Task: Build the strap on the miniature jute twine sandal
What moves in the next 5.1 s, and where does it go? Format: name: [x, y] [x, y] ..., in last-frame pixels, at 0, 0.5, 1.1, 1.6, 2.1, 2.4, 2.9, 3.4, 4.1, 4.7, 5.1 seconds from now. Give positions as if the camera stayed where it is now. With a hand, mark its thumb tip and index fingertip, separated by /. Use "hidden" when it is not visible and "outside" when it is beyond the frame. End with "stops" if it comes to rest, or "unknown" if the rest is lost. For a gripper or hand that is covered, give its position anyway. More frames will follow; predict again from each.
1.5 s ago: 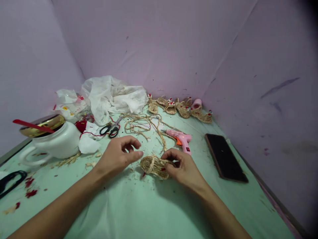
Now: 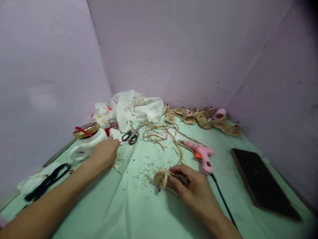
miniature jute twine sandal: [170, 181] [170, 180] [169, 179] [169, 180] [167, 180] [166, 181] [166, 180] [167, 180] [169, 177] [168, 173] [169, 173]
left hand: [113, 149]/[117, 149] [123, 144]/[120, 143] [139, 142]/[136, 136] [159, 170]/[166, 166] [161, 173]/[168, 176] [158, 180]/[167, 175] [152, 166]/[155, 167] [155, 163]/[155, 164] [158, 185]/[170, 167] [160, 173]/[164, 171] [162, 173]/[163, 177]
right hand: [172, 178]/[170, 175] [173, 177]/[170, 173] [172, 175]/[168, 171] [172, 175]/[168, 171] [172, 177]/[167, 175] [173, 178]/[167, 177] [172, 177]/[168, 178] [172, 175]/[168, 174] [171, 170]/[169, 169] [176, 177]/[168, 165] [176, 178]/[174, 177]

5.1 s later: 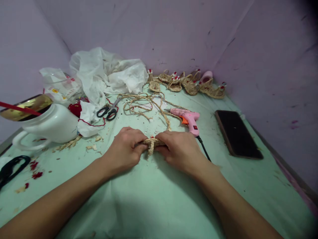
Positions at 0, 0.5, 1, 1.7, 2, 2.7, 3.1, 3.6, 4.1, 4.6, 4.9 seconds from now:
miniature jute twine sandal: [154, 144] [152, 145] [155, 147] [156, 149] [151, 148] [150, 150] [151, 145] [152, 144] [151, 144] [149, 140] [149, 140]
left hand: [146, 145]/[148, 148] [144, 146]/[146, 151] [146, 145]/[146, 149] [139, 125]/[142, 123] [145, 135]/[144, 124] [146, 136]/[146, 124] [138, 127]/[142, 123] [100, 111]/[96, 104] [124, 123]/[124, 120] [149, 166]/[141, 170] [147, 201]/[137, 195]
right hand: [161, 146]/[159, 146] [161, 147]/[160, 149] [156, 145]/[152, 132] [155, 136]/[159, 133] [155, 136]/[160, 134] [157, 134]/[158, 131] [154, 136]/[161, 132] [157, 135]/[163, 131] [158, 135]/[162, 130] [142, 167]/[143, 176] [143, 198]/[158, 211]

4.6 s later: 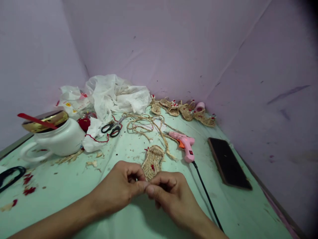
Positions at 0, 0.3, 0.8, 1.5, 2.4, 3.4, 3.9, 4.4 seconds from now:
left hand: [150, 189]/[142, 192] [149, 227]/[137, 221] [140, 162]/[141, 160] [146, 156]/[145, 156] [161, 160]/[157, 160] [159, 162]/[158, 163] [162, 164]/[159, 165] [157, 159]/[155, 161]
right hand: [144, 190]/[144, 199] [149, 220]/[159, 237] [197, 153]/[203, 180] [162, 170]/[161, 171] [167, 161]/[161, 159] [164, 162]/[158, 164] [161, 167]/[158, 170] [168, 158]/[170, 162]

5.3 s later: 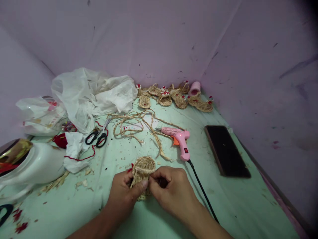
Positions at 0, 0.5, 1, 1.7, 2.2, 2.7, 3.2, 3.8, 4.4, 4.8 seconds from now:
left hand: [150, 183]/[150, 179] [150, 183]/[149, 181] [148, 185]/[151, 181] [146, 175]/[147, 166] [148, 176]/[152, 167] [142, 178]/[143, 180] [139, 182]/[139, 187] [129, 175]/[130, 183] [124, 154]/[126, 159] [135, 164]/[131, 161]
right hand: [154, 179]/[150, 186] [154, 179]/[153, 184] [152, 180]/[156, 185] [144, 182]/[149, 179] [147, 174]/[149, 170] [141, 189]/[140, 174] [144, 193]/[139, 194] [148, 180]/[143, 175] [151, 174]/[149, 168] [149, 174]/[149, 157]

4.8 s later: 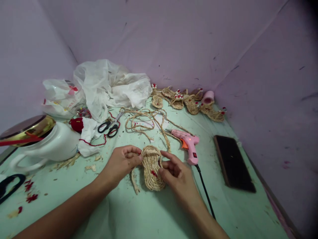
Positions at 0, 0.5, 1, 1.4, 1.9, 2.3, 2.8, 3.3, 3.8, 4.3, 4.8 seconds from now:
miniature jute twine sandal: [153, 169] [154, 169] [157, 166] [158, 171] [154, 171] [155, 171] [154, 169] [151, 175] [149, 174] stops
left hand: [146, 158]/[142, 155] [149, 160]/[148, 154] [148, 163]/[146, 162] [144, 165]/[141, 166] [149, 170]/[148, 169] [148, 166]/[147, 173] [149, 164]/[146, 170] [145, 170]/[145, 175] [144, 172]/[143, 172] [146, 170]/[144, 170] [145, 172]/[145, 168]
right hand: [160, 169]/[159, 154] [160, 166]/[159, 153] [162, 161]/[165, 152] [166, 165]/[166, 160] [150, 176]/[149, 174] [153, 172]/[156, 174] [162, 178]/[165, 181] [153, 171]/[149, 169] [150, 172]/[148, 172] [149, 173]/[145, 172] [149, 172]/[146, 169]

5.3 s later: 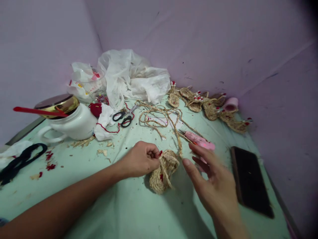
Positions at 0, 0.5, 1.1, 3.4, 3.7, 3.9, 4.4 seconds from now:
miniature jute twine sandal: [163, 172] [166, 177] [166, 176] [175, 171] stops
black-handled scissors: [127, 116] [127, 116] [127, 116] hidden hidden [155, 178] [157, 175]
left hand: [158, 163]/[158, 163] [163, 167]/[163, 167] [120, 119]/[119, 114] unknown
right hand: [181, 162]/[183, 148] [163, 167]/[167, 158] [167, 163]/[171, 156] [178, 159]/[183, 152] stops

